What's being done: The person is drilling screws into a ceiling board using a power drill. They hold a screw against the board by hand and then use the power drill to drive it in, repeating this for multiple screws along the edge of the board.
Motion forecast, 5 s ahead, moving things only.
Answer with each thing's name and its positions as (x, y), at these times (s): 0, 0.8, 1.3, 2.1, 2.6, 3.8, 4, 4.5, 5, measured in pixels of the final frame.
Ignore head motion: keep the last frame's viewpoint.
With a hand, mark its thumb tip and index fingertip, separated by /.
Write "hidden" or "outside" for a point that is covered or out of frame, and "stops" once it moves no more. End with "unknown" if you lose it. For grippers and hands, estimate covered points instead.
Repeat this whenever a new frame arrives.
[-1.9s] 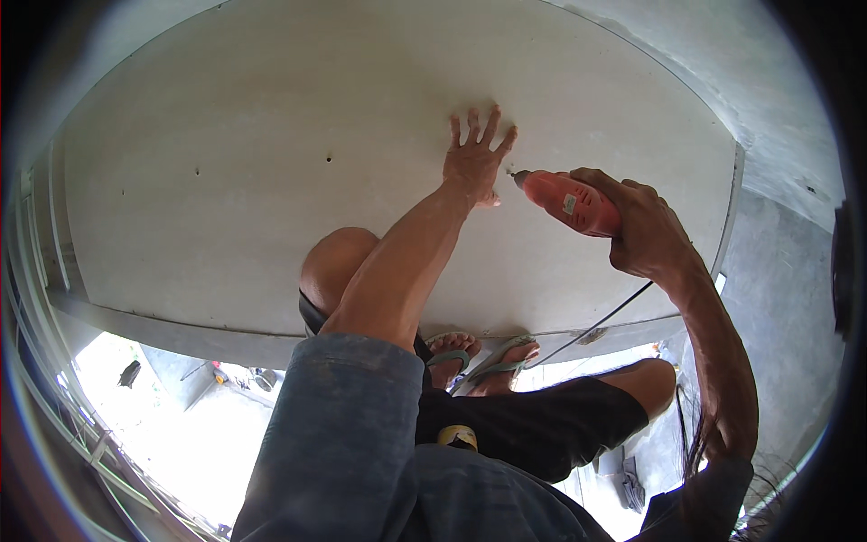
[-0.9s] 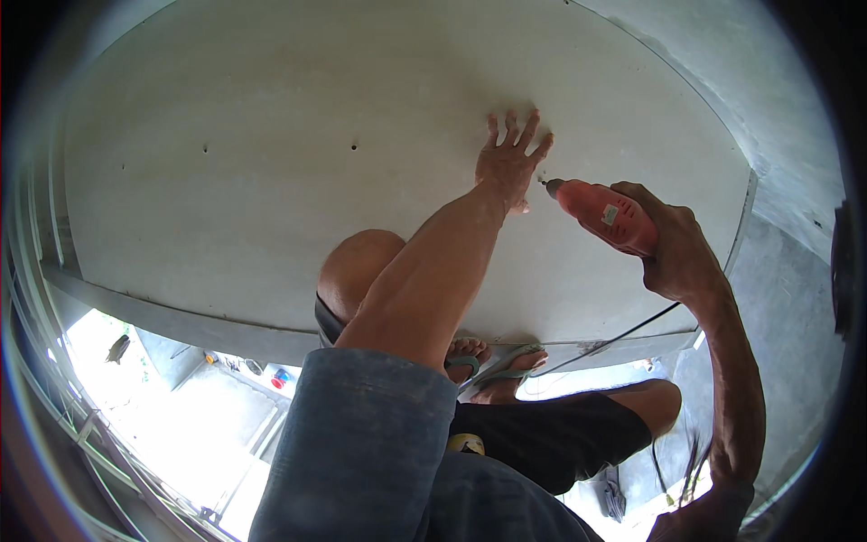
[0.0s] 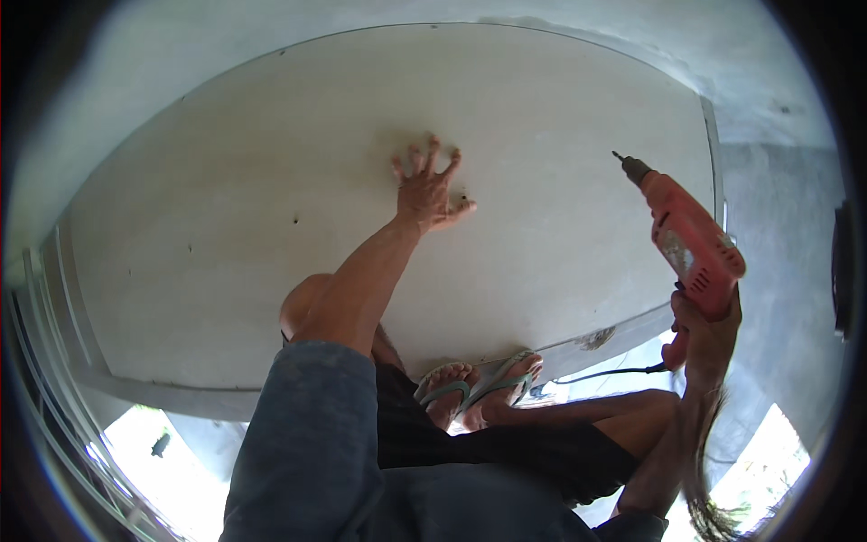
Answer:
red corded power drill: (694, 248) (752, 367) (758, 434) (750, 477) (758, 435) (748, 456) (744, 466) (741, 460) (743, 436)
left hand: (466, 212)/(458, 154) (558, 311)/(589, 301) (419, 221)/(440, 176) (490, 256)/(475, 245) (421, 493)/(439, 494) (407, 479)/(409, 471) (404, 479)/(416, 472) (605, 406)/(616, 406) (744, 246)/(753, 242)
right hand: (681, 302)/(703, 260) (720, 395)/(735, 376) (731, 442)/(744, 433) (720, 477)/(734, 469) (732, 440)/(746, 432) (724, 456)/(736, 453) (721, 465)/(733, 462) (712, 472)/(728, 463) (697, 480)/(728, 446)

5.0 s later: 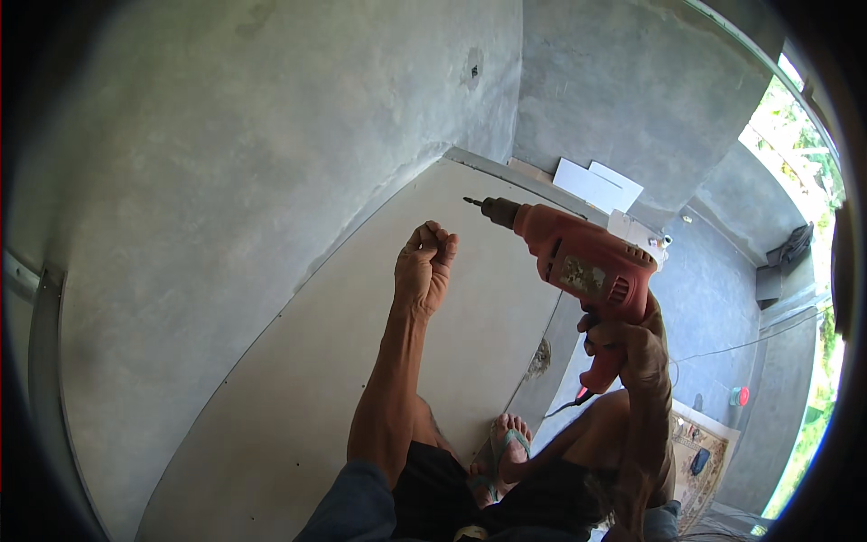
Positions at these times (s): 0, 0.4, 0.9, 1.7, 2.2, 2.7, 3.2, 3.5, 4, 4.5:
red corded power drill: (585, 266) (577, 271) (581, 271) (590, 272) (591, 275) (594, 280) (596, 283) (595, 294) (650, 273) (751, 286)
small black screw: hidden (437, 211) (438, 202) (453, 204) (463, 210) (470, 216) (473, 225) (480, 226) (523, 149) (616, 158)
left hand: (439, 236)/(438, 227) (432, 210)/(434, 210) (444, 201)/(438, 199) (457, 205)/(451, 204) (456, 207)/(461, 206) (468, 210)/(471, 216) (467, 221)/(471, 219) (471, 223)/(478, 216) (521, 222)/(527, 214) (441, 353)/(446, 319)
right hand: (602, 332)/(601, 282) (594, 339)/(590, 285) (597, 339)/(594, 282) (600, 339)/(602, 287) (604, 342)/(609, 286) (605, 340)/(611, 286) (608, 345)/(612, 289) (600, 347)/(615, 295) (629, 348)/(640, 301) (714, 359)/(743, 307)

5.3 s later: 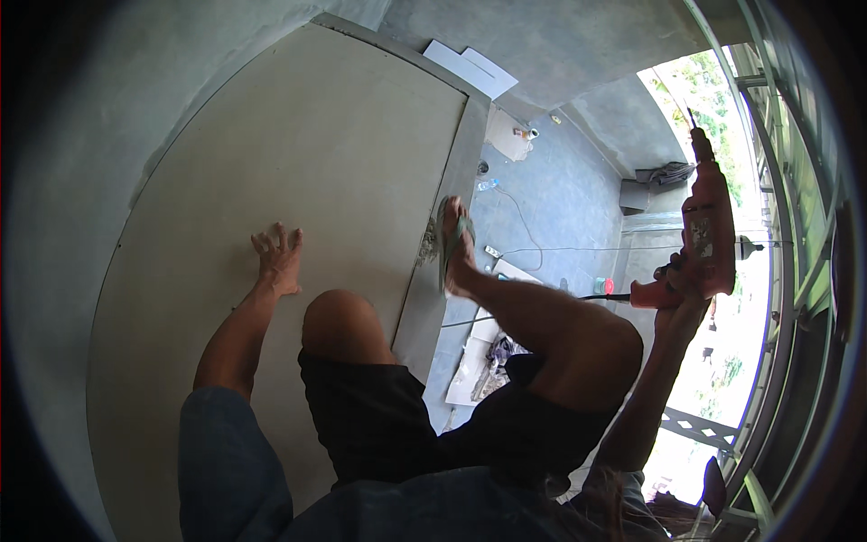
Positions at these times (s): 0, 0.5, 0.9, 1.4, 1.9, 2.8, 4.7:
red corded power drill: (709, 237) (705, 205) (626, 138) (572, 127) (558, 122) (520, 71) (486, 191)
small black screw: (690, 114) (689, 85) (574, 51) (516, 68) (507, 63) (410, 71) (426, 204)
left hand: (294, 293)/(296, 230) (294, 298)/(297, 234) (281, 307)/(289, 237) (279, 327)/(277, 259) (296, 291)/(285, 248) (413, 251)/(409, 266) (413, 250)/(407, 264)
right hand: (671, 275)/(695, 246) (666, 241)/(687, 217) (607, 178)/(619, 150) (562, 161)/(559, 155) (437, 166)/(441, 168) (550, 97)/(538, 88) (511, 188)/(475, 170)

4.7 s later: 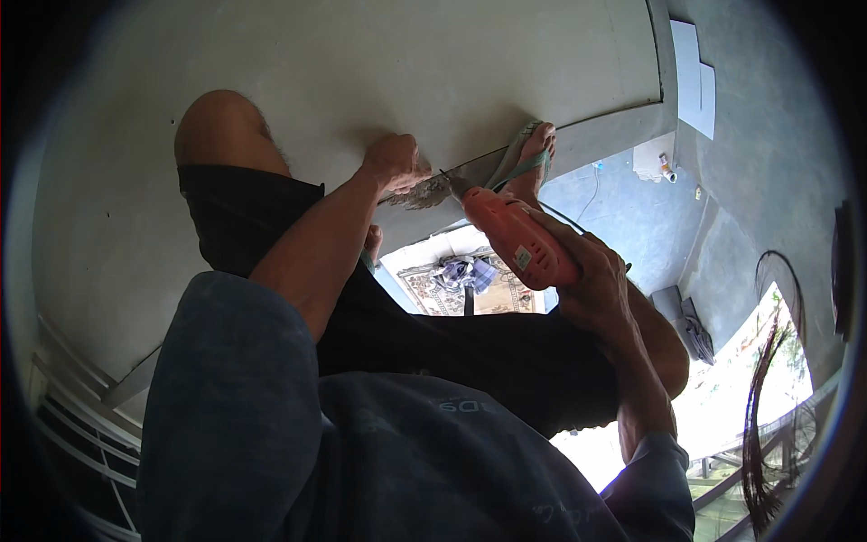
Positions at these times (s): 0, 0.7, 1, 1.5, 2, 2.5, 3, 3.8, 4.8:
red corded power drill: (519, 240) (506, 233) (501, 228) (500, 230) (497, 226) (498, 227) (495, 227) (496, 227) (479, 220)
small black screw: (442, 172) (441, 174) (435, 170) (437, 171) (434, 170) (435, 172) (432, 174) (435, 173) (423, 172)
left hand: (422, 168)/(400, 177) (424, 169)/(399, 179) (424, 170)/(400, 181) (421, 171)/(400, 175) (424, 170)/(403, 179) (422, 172)/(403, 177) (424, 169)/(403, 176) (425, 167)/(403, 181) (433, 140)/(413, 146)
right hand: (548, 268)/(539, 208) (542, 267)/(520, 205) (538, 266)/(515, 203) (535, 269)/(514, 202) (537, 269)/(513, 201) (541, 268)/(515, 204) (539, 264)/(510, 202) (534, 263)/(508, 201) (524, 258)/(492, 188)

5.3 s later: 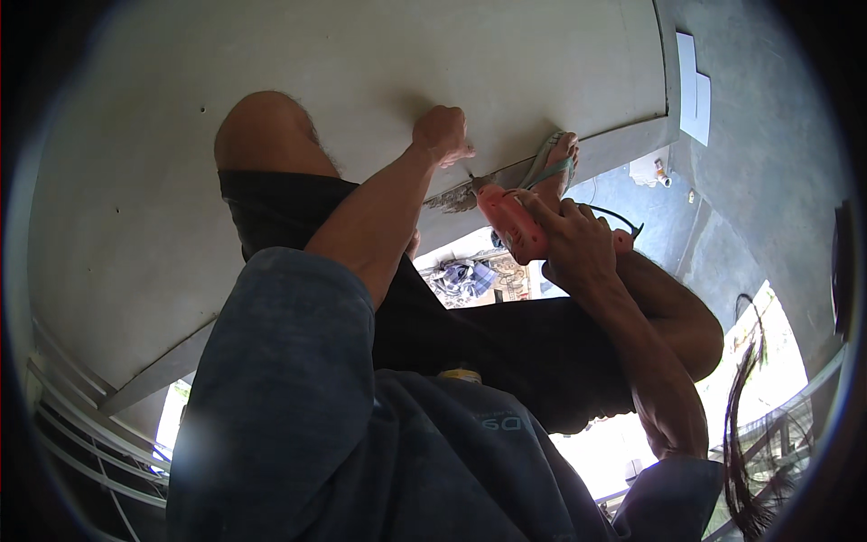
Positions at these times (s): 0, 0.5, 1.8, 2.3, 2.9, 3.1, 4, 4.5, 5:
red corded power drill: (512, 224) (512, 224) (810, 196) (803, 210) (780, 212) (778, 192) hidden hidden hidden
left hand: (469, 150)/(451, 150) (469, 148)/(450, 151) (463, 171)/(450, 154) (465, 173)/(456, 158) (435, 430)/(446, 424) (430, 439)/(452, 429) (455, 406)/(448, 393) (513, 331)/(514, 317) unknown
right hand: (554, 257)/(525, 194) (548, 245)/(521, 191) (775, 215)/(796, 175) (792, 206)/(809, 143) unknown

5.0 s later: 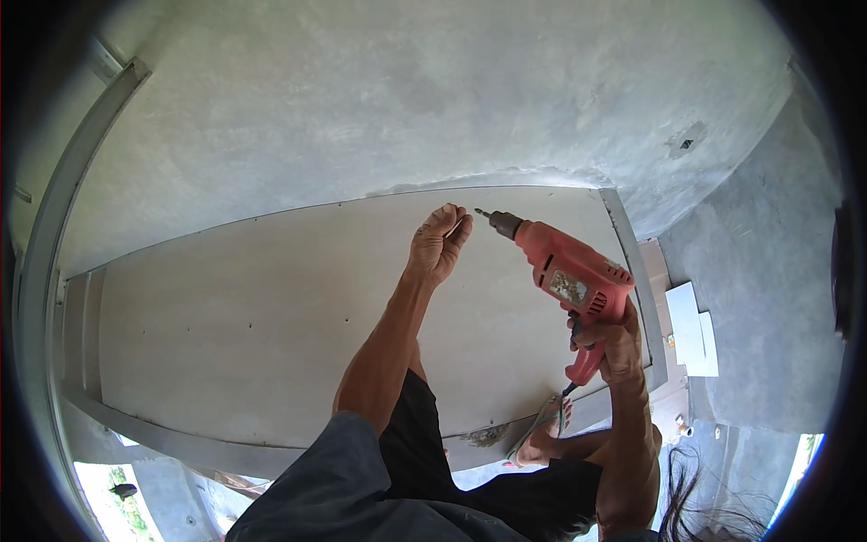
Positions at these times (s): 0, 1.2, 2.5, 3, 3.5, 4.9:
red corded power drill: (576, 275) (564, 284) (638, 238) (477, 163) (455, 161) (449, 163)
small black screw: (457, 217) (479, 217) (556, 196) (446, 178) (438, 183) (437, 186)
left hand: (450, 208)/(451, 210) (473, 212)/(479, 212) (440, 220)/(436, 197) (432, 224)/(432, 198) stops
right hand: (586, 337)/(582, 287) (558, 339)/(559, 309) (638, 284)/(644, 259) (490, 185)/(488, 175) (463, 178)/(464, 171) (462, 173)/(464, 174)

